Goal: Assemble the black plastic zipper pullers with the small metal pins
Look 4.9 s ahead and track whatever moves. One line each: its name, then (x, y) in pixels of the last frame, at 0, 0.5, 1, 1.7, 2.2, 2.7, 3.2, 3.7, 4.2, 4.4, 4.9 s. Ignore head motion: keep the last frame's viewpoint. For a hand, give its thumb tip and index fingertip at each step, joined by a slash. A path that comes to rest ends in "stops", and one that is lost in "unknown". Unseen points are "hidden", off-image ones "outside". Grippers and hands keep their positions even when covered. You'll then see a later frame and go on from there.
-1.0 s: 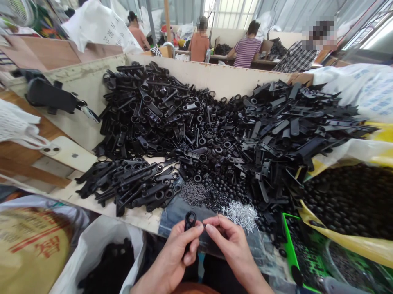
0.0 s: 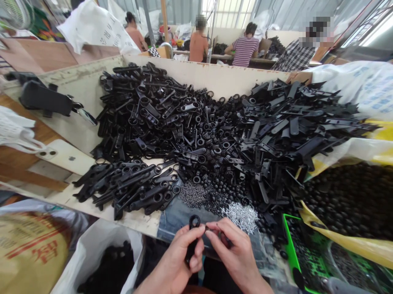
thin metal pin tool: (220, 235) (215, 237) (213, 238) (198, 241) (198, 235) (196, 233) (195, 233) (198, 228) (194, 231) stops
left hand: (204, 228)/(199, 234) (203, 252)/(207, 235) (202, 252)/(207, 239) (199, 231)/(197, 241) (197, 228)/(198, 236) (197, 227)/(196, 237) (197, 227)/(197, 231) (195, 226)/(196, 227) (195, 226)/(196, 229) (196, 225)/(196, 228) (194, 228)/(193, 224)
right hand: (209, 231)/(205, 228) (204, 233)/(199, 232) (203, 230)/(206, 246) (202, 239)/(192, 236) (211, 245)/(201, 245) (205, 243)/(199, 250) (207, 250)/(196, 235) (206, 238)/(198, 234) (208, 247)/(197, 243) (209, 248)/(197, 241) (208, 254)/(196, 234)

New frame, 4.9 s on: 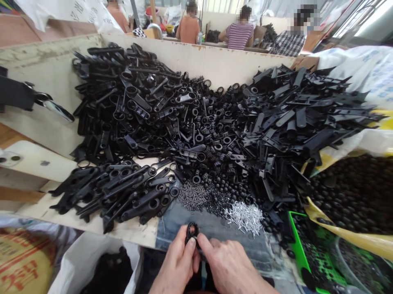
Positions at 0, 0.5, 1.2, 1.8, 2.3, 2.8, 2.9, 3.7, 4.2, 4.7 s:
black plastic puller with ring end: (192, 233) (190, 235) (191, 237) (191, 236) (194, 238) (190, 233) (187, 233) (197, 220) (202, 230) (202, 231)
flat black plastic cover: hidden hidden hidden hidden hidden hidden (252, 163) (209, 226) (206, 234) (206, 236)
left hand: (196, 235)/(195, 229) (195, 236)/(198, 235) (195, 243)/(197, 234) (196, 242)/(192, 227) (198, 239)/(200, 231) (197, 236)/(195, 231) (199, 229)/(198, 227) (215, 220)/(200, 199) (200, 227)/(204, 209) (210, 224)/(210, 213)
right hand: (213, 261)/(198, 239) (217, 255)/(203, 254) (202, 269)/(203, 260) (205, 246)/(202, 259) (210, 254)/(201, 250) (246, 189)/(239, 186) (249, 166)/(243, 162) (218, 237)/(213, 228) (221, 255)/(214, 245) (216, 248)/(208, 240)

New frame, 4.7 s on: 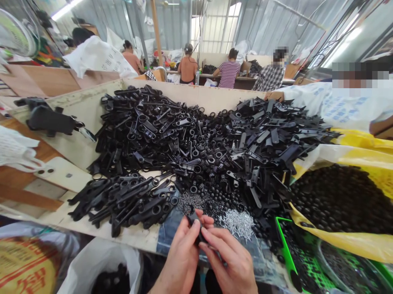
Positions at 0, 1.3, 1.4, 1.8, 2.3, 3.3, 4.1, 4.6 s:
black plastic puller with ring end: (196, 226) (168, 227) (151, 219) (135, 196) hidden hidden hidden hidden
black plastic puller with ring end: (192, 163) (192, 163) (192, 163) (190, 165) (192, 164) (185, 226) (197, 246) (195, 258)
thin metal pin tool: hidden hidden hidden hidden hidden (211, 213) (209, 249) (208, 282)
flat black plastic cover: (199, 230) (164, 234) (147, 226) (131, 199) hidden hidden hidden hidden
left hand: (201, 219)/(203, 213) (166, 235)/(171, 219) (150, 226)/(154, 212) (138, 200)/(141, 191) (149, 203)/(154, 192) (191, 221)/(194, 219) (199, 248)/(206, 241) (205, 258)/(211, 259)
right hand: (208, 241)/(200, 232) (169, 223)/(174, 235) (154, 215)/(159, 225) (192, 169)/(192, 165) (204, 168)/(202, 168) (198, 211)/(198, 215) (208, 246)/(196, 237) (210, 263)/(200, 250)

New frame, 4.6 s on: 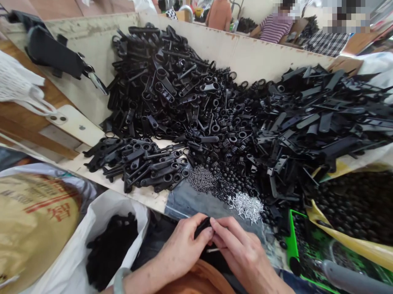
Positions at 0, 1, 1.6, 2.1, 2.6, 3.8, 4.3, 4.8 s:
black plastic puller with ring end: (203, 227) (200, 215) (193, 215) (195, 216) (189, 197) (191, 201) (200, 208) (205, 212)
thin metal pin tool: (214, 250) (212, 209) (211, 212) (212, 217) (226, 202) (221, 213) (228, 223) (228, 224)
left hand: (212, 229)/(216, 231) (191, 217)/(199, 199) (201, 222)/(197, 219) (201, 221)/(194, 212) (196, 202)/(194, 199) (207, 202)/(199, 208) (214, 211)/(205, 214) (213, 229)/(211, 216)
right hand: (218, 236)/(208, 222) (202, 211)/(195, 209) (202, 210)/(194, 205) (199, 216)/(193, 206) (214, 198)/(209, 196) (207, 207)/(204, 210) (213, 218)/(212, 217) (215, 216)/(212, 214)

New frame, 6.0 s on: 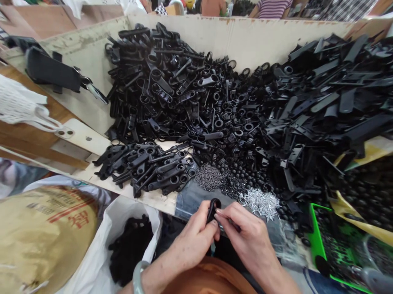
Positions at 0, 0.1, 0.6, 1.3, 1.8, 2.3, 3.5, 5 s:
black plastic puller with ring end: (212, 212) (214, 212) (207, 209) (205, 208) (204, 208) (203, 205) (204, 195) (197, 207)
thin metal pin tool: (231, 222) (232, 222) (216, 218) (210, 214) (210, 214) (209, 210) (232, 207) (233, 215)
left hand: (219, 222)/(221, 213) (220, 222)/(222, 216) (217, 213)/(216, 214) (212, 210)/(212, 213) (211, 209)/(209, 211) (204, 208)/(204, 201) (205, 196)/(206, 202) (215, 206)/(209, 219)
right hand: (221, 213)/(220, 224) (222, 215)/(221, 228) (226, 222)/(212, 211) (221, 222)/(215, 227) (215, 218)/(211, 229) (211, 216)/(207, 224) (223, 199)/(217, 202) (217, 209)/(213, 215)

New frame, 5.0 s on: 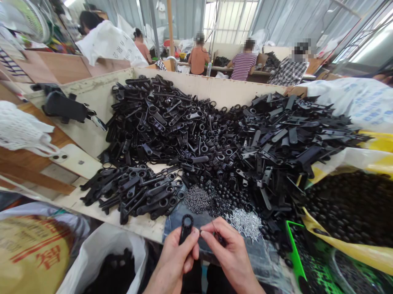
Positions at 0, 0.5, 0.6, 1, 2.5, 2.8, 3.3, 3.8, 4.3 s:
black plastic puller with ring end: (185, 229) (199, 228) (199, 228) (204, 234) (197, 240) (192, 234) stops
thin metal pin tool: (217, 235) (229, 244) (230, 244) (234, 235) hidden (199, 243) (199, 241) stops
left hand: (201, 226)/(196, 242) (213, 228)/(202, 241) (214, 228)/(202, 241) (213, 243)/(213, 237) (198, 243)/(203, 243) (195, 235)/(197, 229) (198, 235)/(199, 232) (196, 234)/(196, 232) (197, 237)/(195, 227)
right hand: (203, 230)/(200, 237) (215, 235)/(210, 233) (216, 235)/(210, 232) (219, 235)/(216, 234) unknown

